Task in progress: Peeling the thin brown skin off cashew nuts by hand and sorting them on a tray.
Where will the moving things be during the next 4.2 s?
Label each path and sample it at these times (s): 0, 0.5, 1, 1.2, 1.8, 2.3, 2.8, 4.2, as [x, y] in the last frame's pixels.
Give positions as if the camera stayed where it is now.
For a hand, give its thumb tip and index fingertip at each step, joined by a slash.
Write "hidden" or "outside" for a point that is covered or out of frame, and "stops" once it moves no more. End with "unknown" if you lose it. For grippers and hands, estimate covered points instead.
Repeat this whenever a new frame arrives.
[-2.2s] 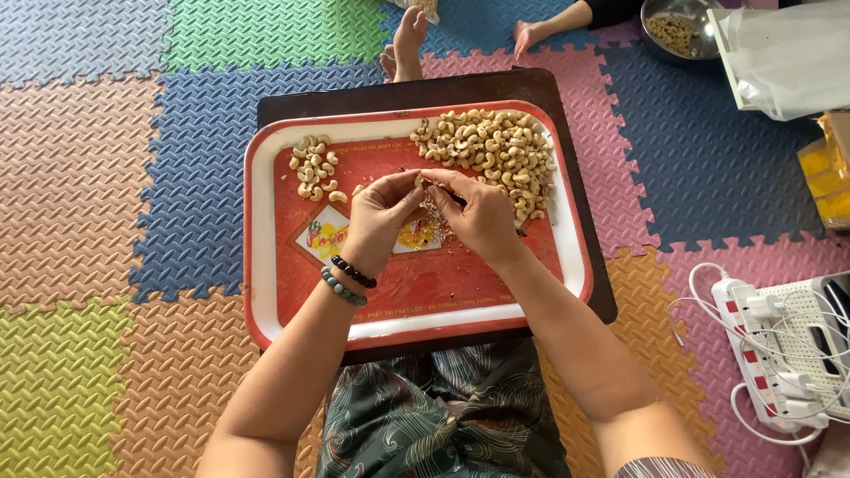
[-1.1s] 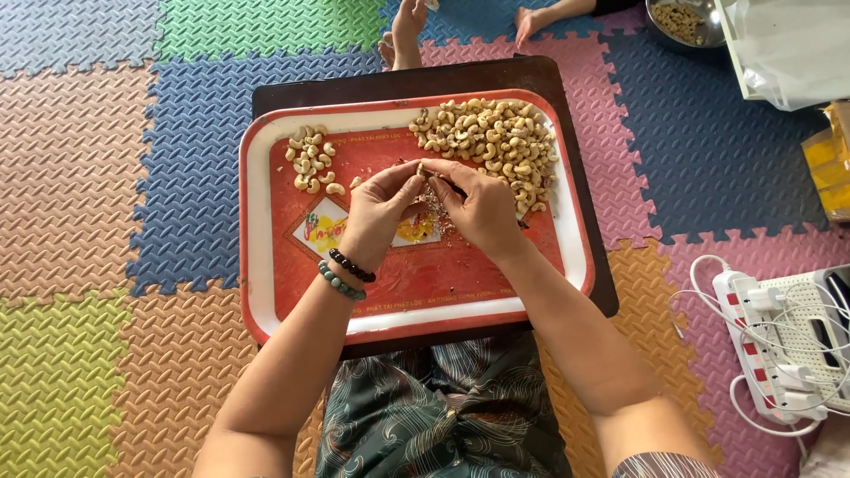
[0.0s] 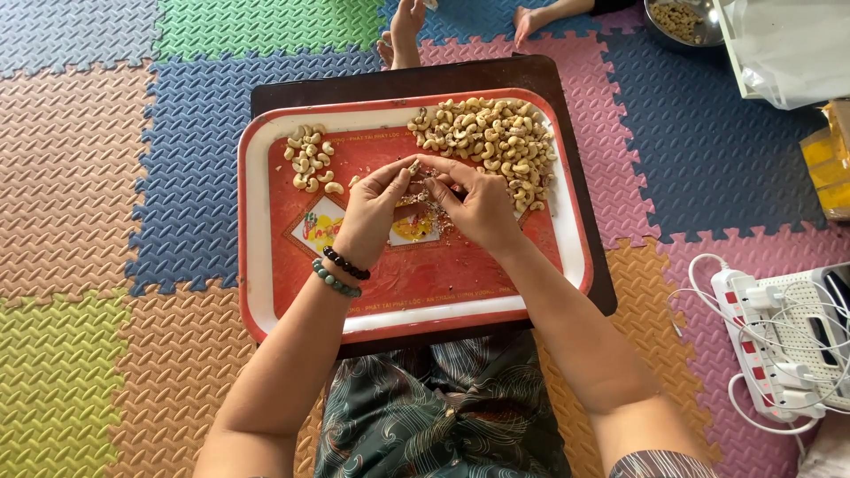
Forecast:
left hand: [407, 169]/[416, 156] [407, 170]/[418, 162] [408, 170]/[419, 164] [409, 171]/[417, 161] [408, 171]/[417, 161] [394, 165]/[410, 166] [395, 163]/[410, 164] [388, 159]/[406, 170]
right hand: [428, 180]/[419, 159] [431, 176]/[420, 166] [429, 176]/[420, 165] [428, 176]/[419, 162] [427, 177]/[418, 163] [422, 185]/[416, 180] [418, 191]/[411, 169] [433, 175]/[420, 159]

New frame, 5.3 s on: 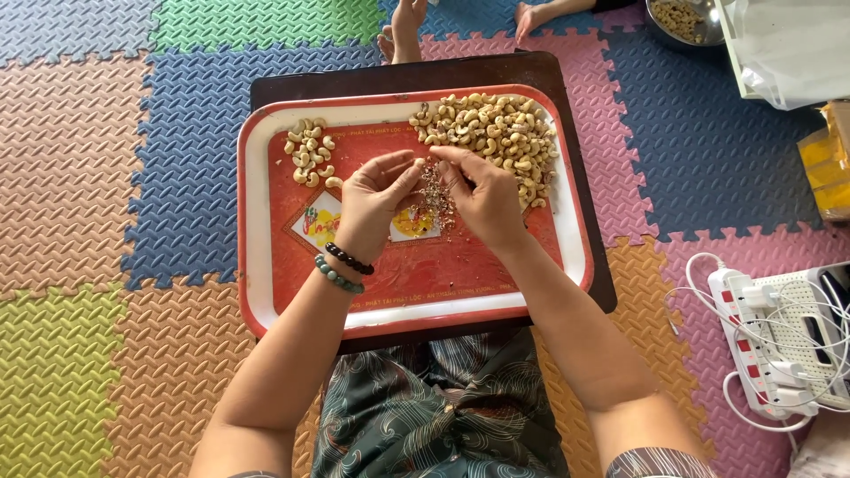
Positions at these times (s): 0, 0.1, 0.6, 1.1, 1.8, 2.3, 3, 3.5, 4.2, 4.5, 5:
small black-handled knife: [469, 182] [470, 181] [511, 143] [475, 167] [467, 185] [464, 188] [461, 188] [472, 186] [458, 186] [464, 186] [465, 189]
cashew nut: [418, 162] [418, 163] [383, 161] [347, 160] stops
cashew nut: hidden hidden hidden [439, 168] [428, 164] stops
left hand: [417, 168]/[410, 154] [421, 170]/[408, 152] [358, 147]/[349, 125] [426, 182]/[427, 156] [420, 171]/[418, 160] [417, 171]/[410, 153] [418, 174]/[412, 160] [418, 171]/[412, 159] stops
right hand: [443, 163]/[431, 151] [441, 165]/[432, 148] [493, 136]/[505, 99] [444, 167]/[452, 118] [437, 174]/[427, 155] [428, 175]/[419, 158] [430, 178]/[417, 158] [440, 177]/[420, 155] [431, 174]/[419, 154] [435, 168]/[419, 149] [435, 171]/[420, 158]

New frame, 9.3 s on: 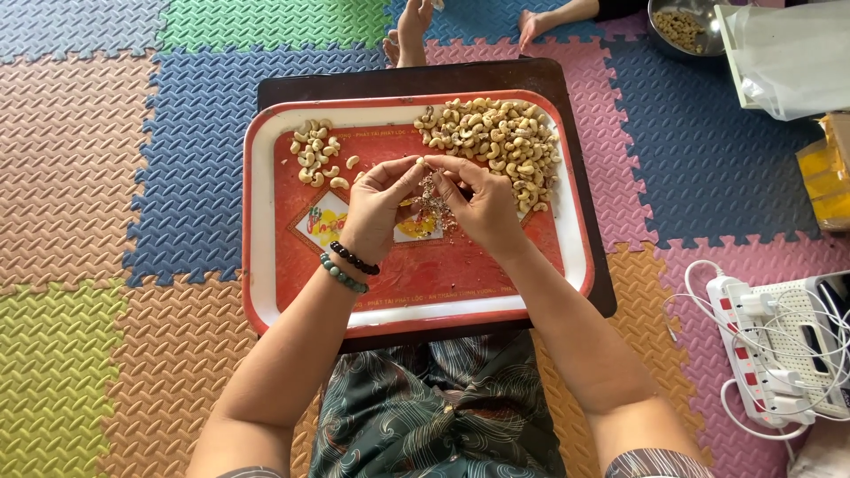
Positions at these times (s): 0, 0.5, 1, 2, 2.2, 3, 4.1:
small black-handled knife: [465, 190] [464, 190] [506, 152] [463, 175] [471, 185] [460, 191] [464, 187]
cashew nut: [421, 161] [424, 163] [398, 167] [346, 173] stops
cashew nut: hidden hidden hidden [438, 173] [420, 162] [420, 159] [427, 165]
left hand: [417, 167]/[416, 161] [422, 169]/[420, 161] [365, 143]/[357, 121] [428, 184]/[430, 173] [416, 168]/[418, 154] [417, 170]/[414, 154] [423, 172]/[422, 159]
right hand: [434, 173]/[425, 159] [432, 173]/[424, 160] [492, 147]/[496, 112] [440, 181]/[437, 141] [445, 167]/[436, 146] [436, 179]/[425, 155] [436, 171]/[426, 160]

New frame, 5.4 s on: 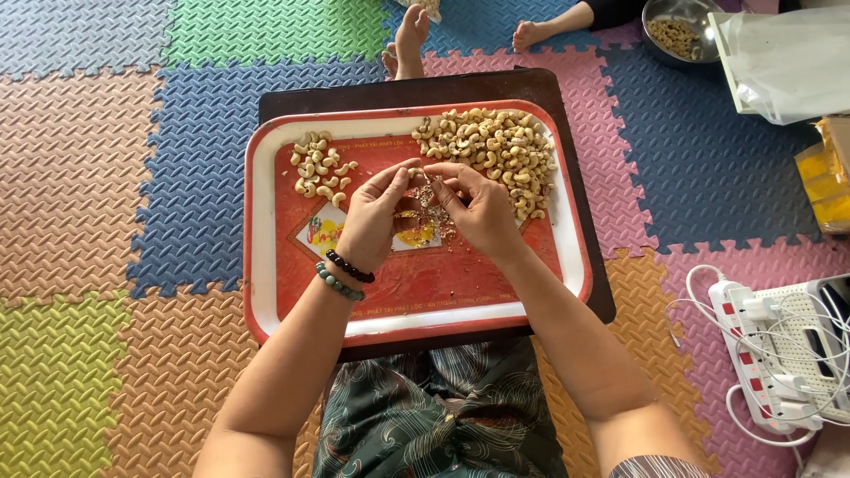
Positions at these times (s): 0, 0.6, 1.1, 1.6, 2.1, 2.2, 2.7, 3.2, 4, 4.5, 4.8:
small black-handled knife: [461, 194] [457, 199] [455, 202] [466, 199] [458, 199] [459, 199] [455, 197] [466, 196] [508, 166] [486, 182] [488, 180]
left hand: [403, 170]/[414, 160] [404, 172]/[414, 165] [407, 172]/[416, 171] [413, 182]/[418, 170] [416, 185]/[423, 158] [414, 186]/[419, 163] [415, 185]/[419, 166] [418, 183]/[420, 162] [458, 180]/[476, 173] [334, 152]/[341, 145] [350, 181]/[347, 160]
right hand: [431, 182]/[424, 170] [426, 189]/[419, 173] [426, 196]/[418, 173] [435, 186]/[425, 175] [426, 192]/[421, 166] [425, 192]/[420, 166] [427, 190]/[421, 169] [438, 183]/[425, 164] [490, 161]/[498, 125] [462, 217]/[458, 171] [470, 209]/[460, 166]

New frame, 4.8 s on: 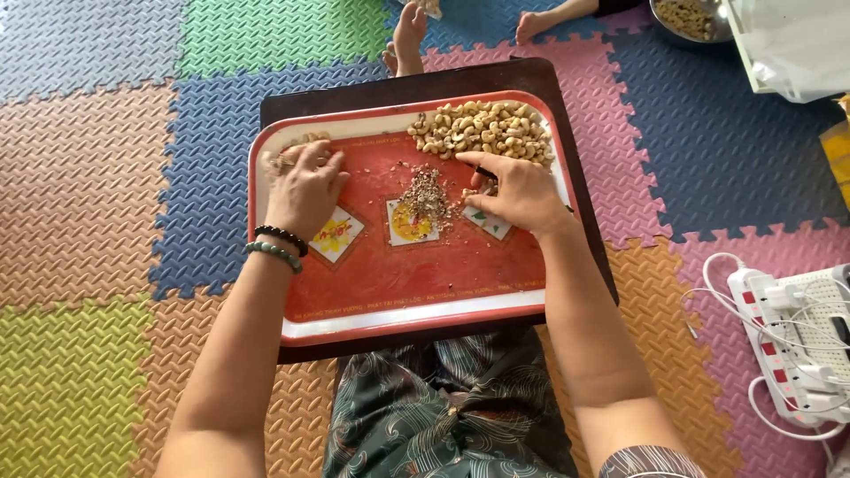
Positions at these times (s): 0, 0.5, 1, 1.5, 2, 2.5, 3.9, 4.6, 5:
small black-handled knife: [486, 173] [467, 182] [462, 188] [460, 190] [459, 189] [467, 193] [458, 192] stops
cashew nut: [469, 194] [439, 181] [417, 168] stops
left hand: [347, 175]/[344, 154] [437, 197]/[437, 174] [416, 175]/[413, 156] [418, 183]/[416, 158] [416, 181]/[417, 161] [414, 180]/[420, 163] [416, 183]/[415, 146] [416, 184]/[418, 152] [418, 186]/[420, 155]
right hand: [468, 202]/[458, 159] [436, 205]/[430, 156] [435, 178]/[423, 159] [432, 181]/[422, 162] [431, 182]/[419, 169] [433, 179]/[424, 174] [425, 183]/[419, 161] stops

